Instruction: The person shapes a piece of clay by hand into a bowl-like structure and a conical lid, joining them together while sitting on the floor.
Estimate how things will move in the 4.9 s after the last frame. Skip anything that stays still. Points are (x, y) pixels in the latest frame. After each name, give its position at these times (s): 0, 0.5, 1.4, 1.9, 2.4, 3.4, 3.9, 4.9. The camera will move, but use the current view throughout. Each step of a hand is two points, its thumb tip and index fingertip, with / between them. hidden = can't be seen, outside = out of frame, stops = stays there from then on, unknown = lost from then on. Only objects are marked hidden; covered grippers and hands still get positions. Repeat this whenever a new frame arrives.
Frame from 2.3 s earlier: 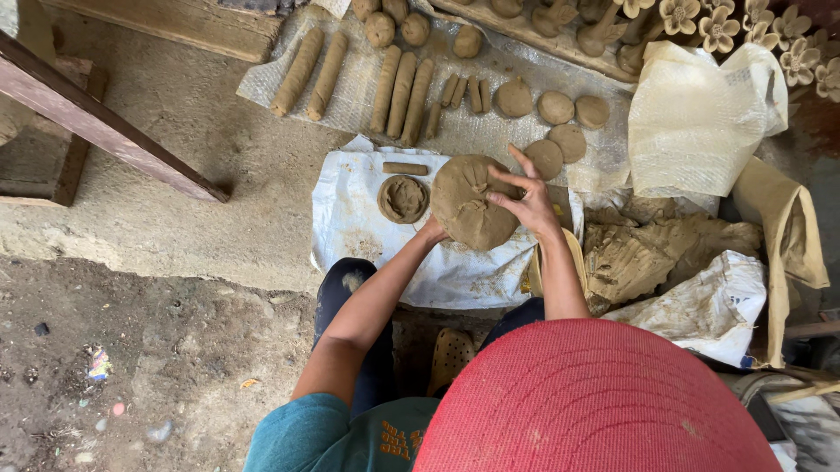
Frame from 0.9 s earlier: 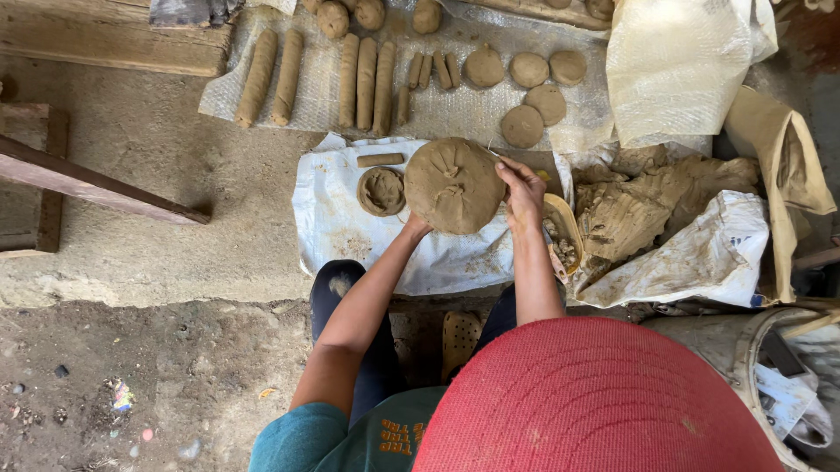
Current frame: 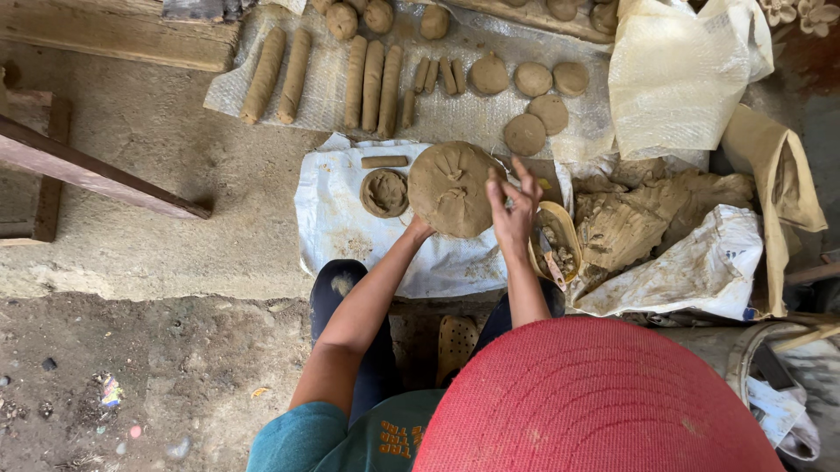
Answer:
round clay piece with conical top: (455, 189) (453, 188) (454, 186) (454, 187) (450, 186) (443, 183) stops
left hand: (458, 206)/(453, 180) (459, 205)/(454, 174) (451, 197)/(454, 177) (453, 193)/(453, 174) (455, 205)/(449, 175) (441, 190)/(438, 166) (443, 195)/(443, 172) (438, 199)/(441, 174)
right hand: (486, 181)/(490, 182) (456, 232)/(462, 176) (426, 215)/(466, 165) (445, 190)/(457, 178) (424, 205)/(456, 177) (419, 185)/(451, 181) (443, 218)/(441, 163) (444, 198)/(454, 132)

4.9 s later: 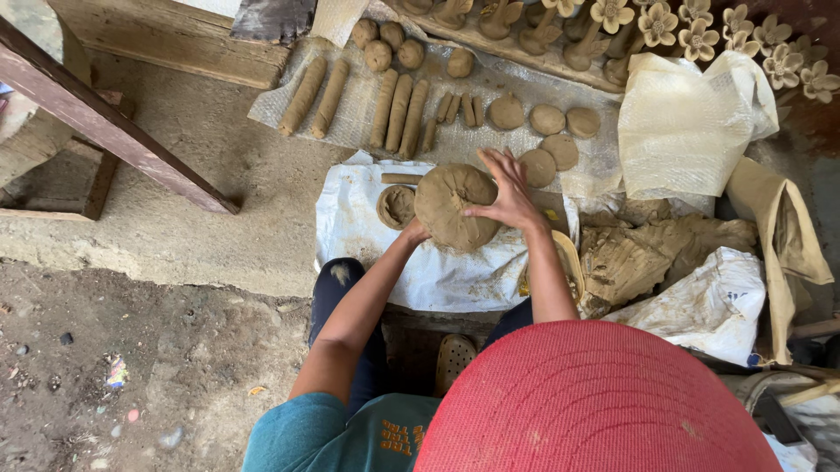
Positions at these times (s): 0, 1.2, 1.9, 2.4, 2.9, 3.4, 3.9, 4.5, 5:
left hand: (458, 219)/(462, 196) (456, 210)/(461, 183) (452, 210)/(458, 188) (445, 187)/(467, 189) (460, 207)/(465, 185) (454, 196)/(464, 183) stops
right hand: (465, 216)/(480, 155) (469, 218)/(451, 194) (504, 179)/(518, 156) (499, 209)/(505, 184) (478, 217)/(505, 183) (476, 217)/(501, 183) (476, 217)/(489, 176) (477, 220)/(479, 177) (480, 224)/(478, 179)

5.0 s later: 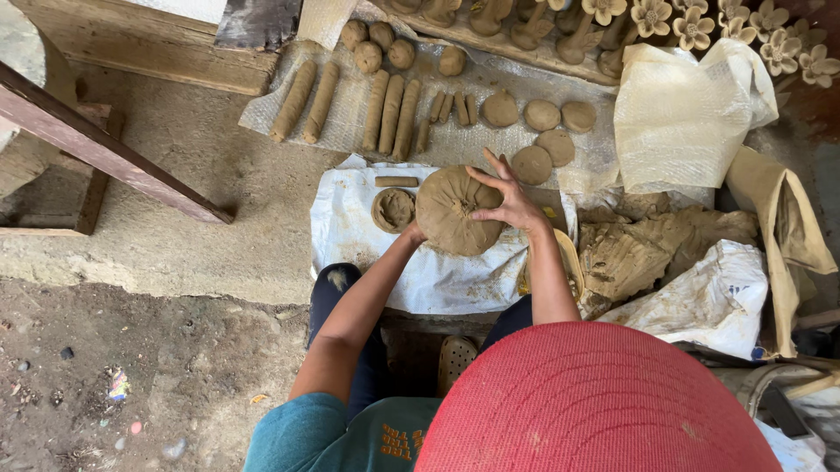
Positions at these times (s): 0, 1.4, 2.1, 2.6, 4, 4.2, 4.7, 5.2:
right hand: (473, 221)/(469, 175) (466, 207)/(463, 189) (484, 206)/(491, 193) (530, 178)/(519, 164) (462, 237)/(458, 181) (461, 226)/(459, 185) (479, 230)/(465, 192) (470, 204)/(470, 188)

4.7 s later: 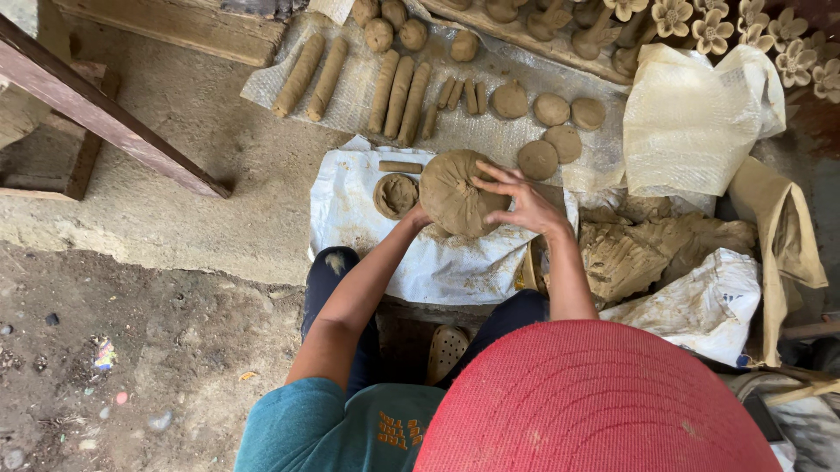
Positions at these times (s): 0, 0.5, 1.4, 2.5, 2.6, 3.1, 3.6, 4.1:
right hand: (486, 224)/(475, 185) (479, 198)/(480, 182) (475, 205)/(490, 182) (476, 204)/(480, 182) (475, 205)/(479, 185) (520, 177)/(516, 167) (513, 172)/(515, 168) (530, 169)/(517, 167)

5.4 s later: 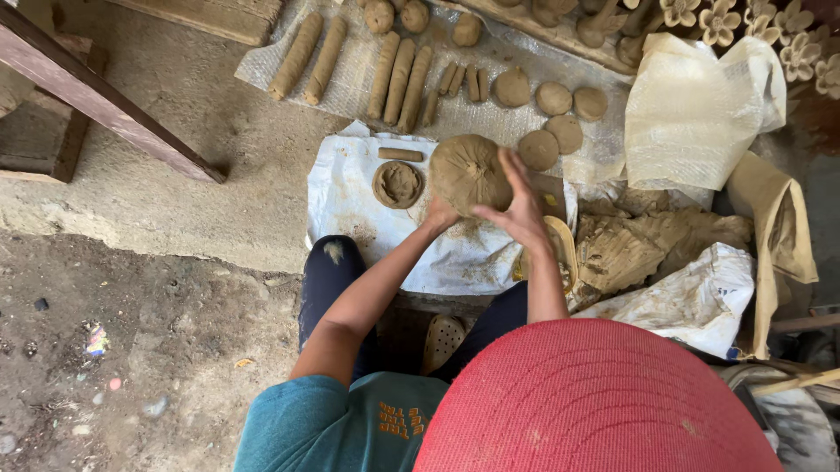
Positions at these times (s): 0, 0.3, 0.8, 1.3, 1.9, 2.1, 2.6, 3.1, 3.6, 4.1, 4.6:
left hand: (478, 204)/(458, 169) (475, 204)/(475, 181) (473, 199)/(472, 176) (464, 188)/(469, 168) (469, 194)/(467, 166) (475, 196)/(475, 173) (471, 189)/(472, 166) (466, 197)/(467, 172) (453, 181)/(469, 169) unknown
right hand: (473, 213)/(503, 153) (463, 223)/(484, 155) (466, 205)/(479, 171) (454, 208)/(480, 170) (443, 203)/(478, 174) (466, 182)/(482, 175) (464, 178)/(478, 178) (464, 188)/(479, 176) (472, 200)/(470, 175) (475, 199)/(472, 176) (481, 195)/(488, 177)

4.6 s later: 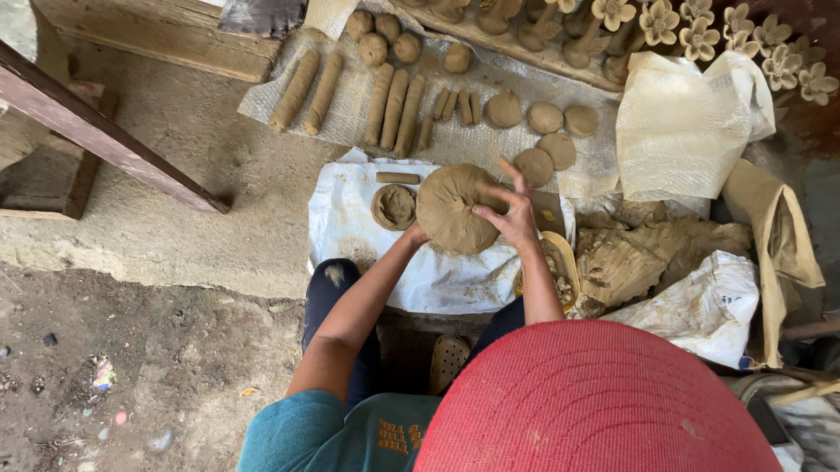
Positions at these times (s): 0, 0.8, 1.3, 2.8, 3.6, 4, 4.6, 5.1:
right hand: (475, 212)/(481, 195) (514, 189)/(510, 177) (515, 184)/(501, 180) (459, 237)/(490, 181) (455, 192)/(490, 168) (474, 218)/(471, 176) (469, 208)/(467, 193) (469, 246)/(460, 221)

